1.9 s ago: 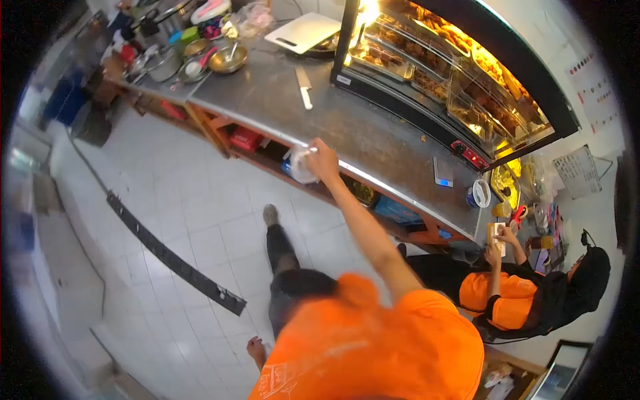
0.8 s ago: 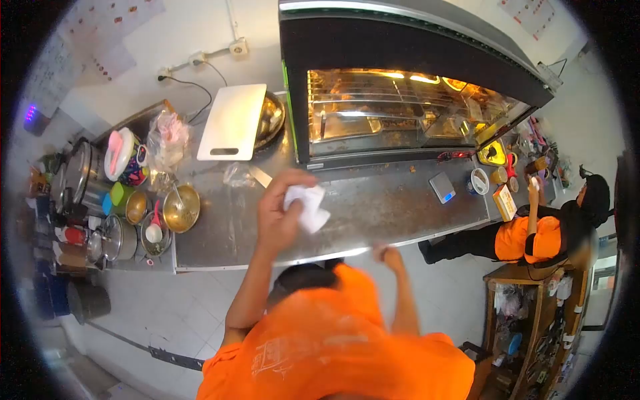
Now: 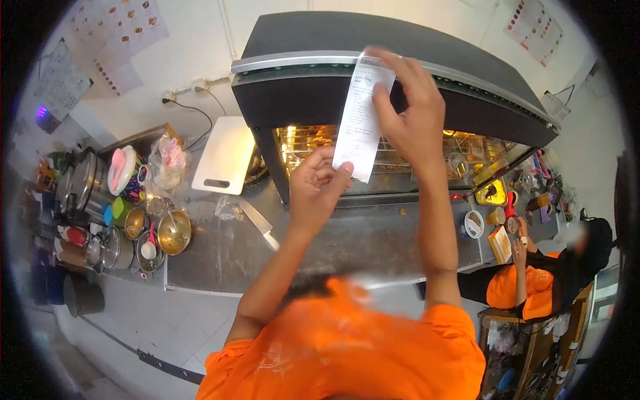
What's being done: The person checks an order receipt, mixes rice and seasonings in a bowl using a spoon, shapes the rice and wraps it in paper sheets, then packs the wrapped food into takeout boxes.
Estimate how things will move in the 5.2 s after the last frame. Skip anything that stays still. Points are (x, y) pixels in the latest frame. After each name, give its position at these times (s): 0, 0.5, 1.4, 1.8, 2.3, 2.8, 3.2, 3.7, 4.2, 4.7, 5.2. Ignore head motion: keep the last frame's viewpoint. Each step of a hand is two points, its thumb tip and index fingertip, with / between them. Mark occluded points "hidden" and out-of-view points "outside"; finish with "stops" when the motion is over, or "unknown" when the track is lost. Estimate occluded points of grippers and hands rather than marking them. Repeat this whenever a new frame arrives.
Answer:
white paper receipt: (362, 118) (362, 130) (348, 122) (347, 119) (344, 112) (340, 109) (343, 92) (346, 93) stops
left hand: (351, 168)/(348, 155) (352, 181)/(348, 169) (346, 170)/(337, 158) (341, 167)/(331, 153) (339, 160)/(328, 146) (335, 152)/(324, 141) (332, 173)/(323, 160) (336, 380)/(351, 363) outside outside (80, 376)/(77, 365)
right hand: (385, 89)/(381, 65) (389, 109)/(369, 76) (385, 106)/(363, 76) (385, 103)/(365, 72) (388, 101)/(364, 73) (388, 100)/(364, 74) (392, 104)/(367, 73) (349, 211)/(338, 197) (241, 307)/(225, 297) (175, 338)/(164, 335) (125, 323)/(119, 322)

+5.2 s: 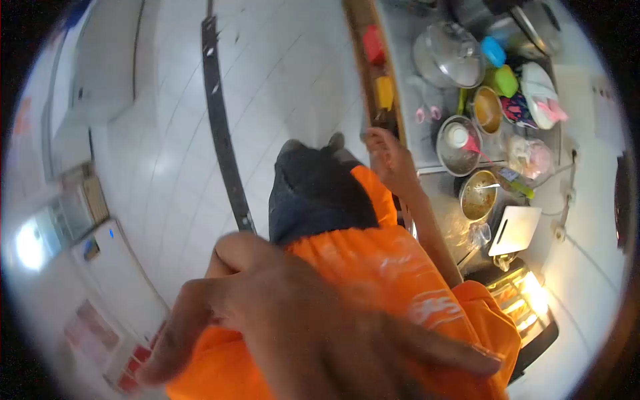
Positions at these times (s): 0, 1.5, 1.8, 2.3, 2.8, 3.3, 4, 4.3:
left hand: (290, 384)/(366, 385) (420, 136)/(424, 143) (446, 237)/(445, 231) (442, 271)/(441, 264) (448, 281)/(446, 273) (458, 253)/(459, 247) (458, 150)/(474, 135) (458, 142)/(473, 121)
right hand: (379, 153)/(375, 131) (334, 238)/(339, 231) (404, 294)/(411, 290) (412, 304)/(416, 300) (339, 267)/(341, 264) (395, 287)/(393, 282) (520, 147)/(519, 144) (550, 110)/(554, 125)

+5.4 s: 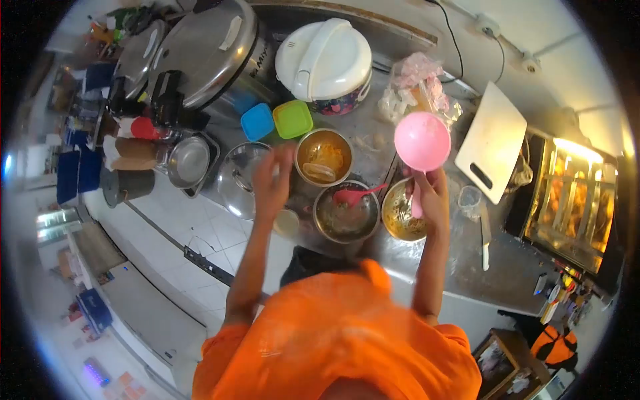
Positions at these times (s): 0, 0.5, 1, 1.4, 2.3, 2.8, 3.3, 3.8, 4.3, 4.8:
pink plastic scoop: (422, 141) (390, 154) (356, 80) (336, 46) (336, 83) (328, 52) (316, 78) (329, 63) (322, 86) (319, 68)
white rice cooker lid: (323, 60) (323, 60) (326, 22) outside stops
left hand: (291, 158)/(290, 150) (308, 71)/(306, 43) unknown
right hand: (415, 165)/(413, 158) (388, 175)/(395, 160) unknown

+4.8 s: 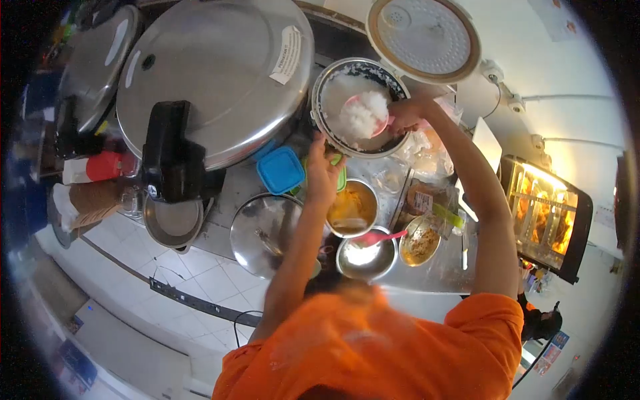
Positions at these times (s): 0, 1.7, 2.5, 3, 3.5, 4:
pink plastic scoop: (365, 115) (476, 235) (404, 109) stops
steel pot with lid: (270, 235) (270, 235) (270, 235) (270, 235) (272, 233) (223, 223)
blue square lid: (280, 170) (280, 170) (280, 170) (272, 186) (267, 202) (267, 202)
left hand: (321, 141)/(323, 130) (408, 82)/(429, 53) (257, 199)/(252, 184) (238, 255)/(220, 250) (239, 274)/(249, 265) (213, 279)/(202, 276)
right hand: (393, 136)/(395, 133) (461, 234)/(458, 229) (315, 189)/(314, 168) (290, 191)/(270, 158) (306, 245)/(312, 240) (265, 211)/(270, 183)

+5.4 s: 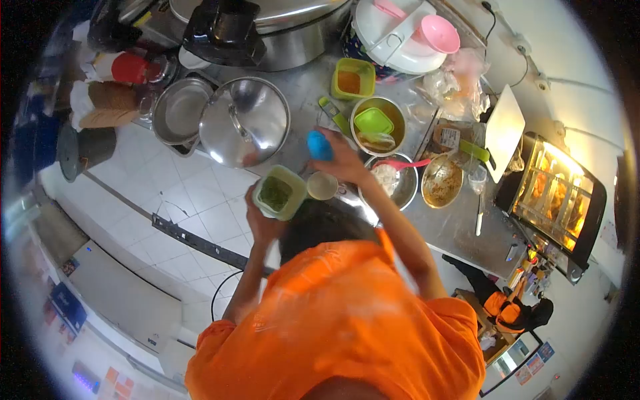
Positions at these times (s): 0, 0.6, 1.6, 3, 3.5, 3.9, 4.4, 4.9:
blue square lid: (319, 145) (303, 146) stops
pale blue seasoning container: (279, 193) (285, 195) (405, 208) (400, 199) (356, 172) (353, 152) (324, 108) (311, 94)
green measuring spoon: (334, 115) (312, 111) (414, 214) (397, 192) (406, 190) (396, 172) (336, 93) (336, 93)
left hand: (294, 205)/(259, 183) (302, 203)/(259, 181) (391, 219)/(408, 201) (383, 210)/(406, 195) (350, 187)/(350, 166) (344, 167)/(342, 140) (340, 121)/(302, 103) (331, 149)/(297, 129)
right hand: (312, 166)/(316, 126) (320, 125)/(322, 120) (428, 227)/(425, 219) (423, 217)/(423, 208) (421, 216)/(422, 208) (415, 197)/(416, 185) (412, 167)/(411, 154) (412, 191)/(411, 180)

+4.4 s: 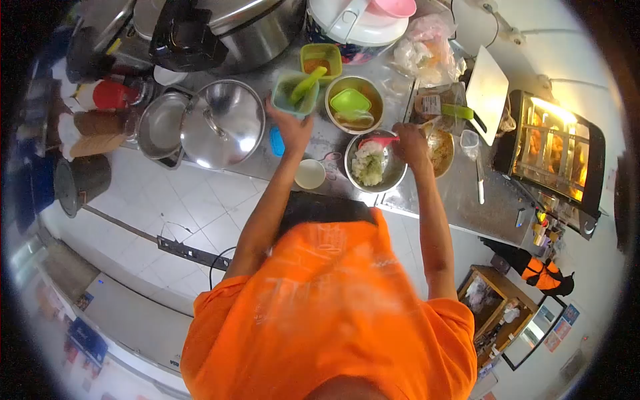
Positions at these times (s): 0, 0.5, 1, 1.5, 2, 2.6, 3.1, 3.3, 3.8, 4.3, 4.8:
pale blue seasoning container: (295, 95) (281, 86) stops
red plastic spoon: (378, 142) (383, 153) (370, 173) (370, 174) (373, 167) (365, 155) (372, 177) (379, 160) (380, 167) (374, 173) (366, 165)
left hand: (312, 105)/(272, 94) (310, 135)/(271, 120) (344, 169)/(342, 165) (348, 169)/(345, 163) (347, 172)/(344, 166) (348, 165)/(345, 161) (347, 169)/(344, 164) (346, 172)/(342, 165) (349, 175)/(344, 169) stops
right hand: (397, 139)/(393, 127) (401, 163)/(399, 154) (387, 190)/(385, 182) (392, 189)/(387, 178) (394, 183)/(391, 178) (390, 156)/(388, 152) (398, 188)/(393, 181) (399, 176)/(397, 172) (391, 178)/(392, 176) (396, 192)/(391, 180) (386, 180)/(383, 173)

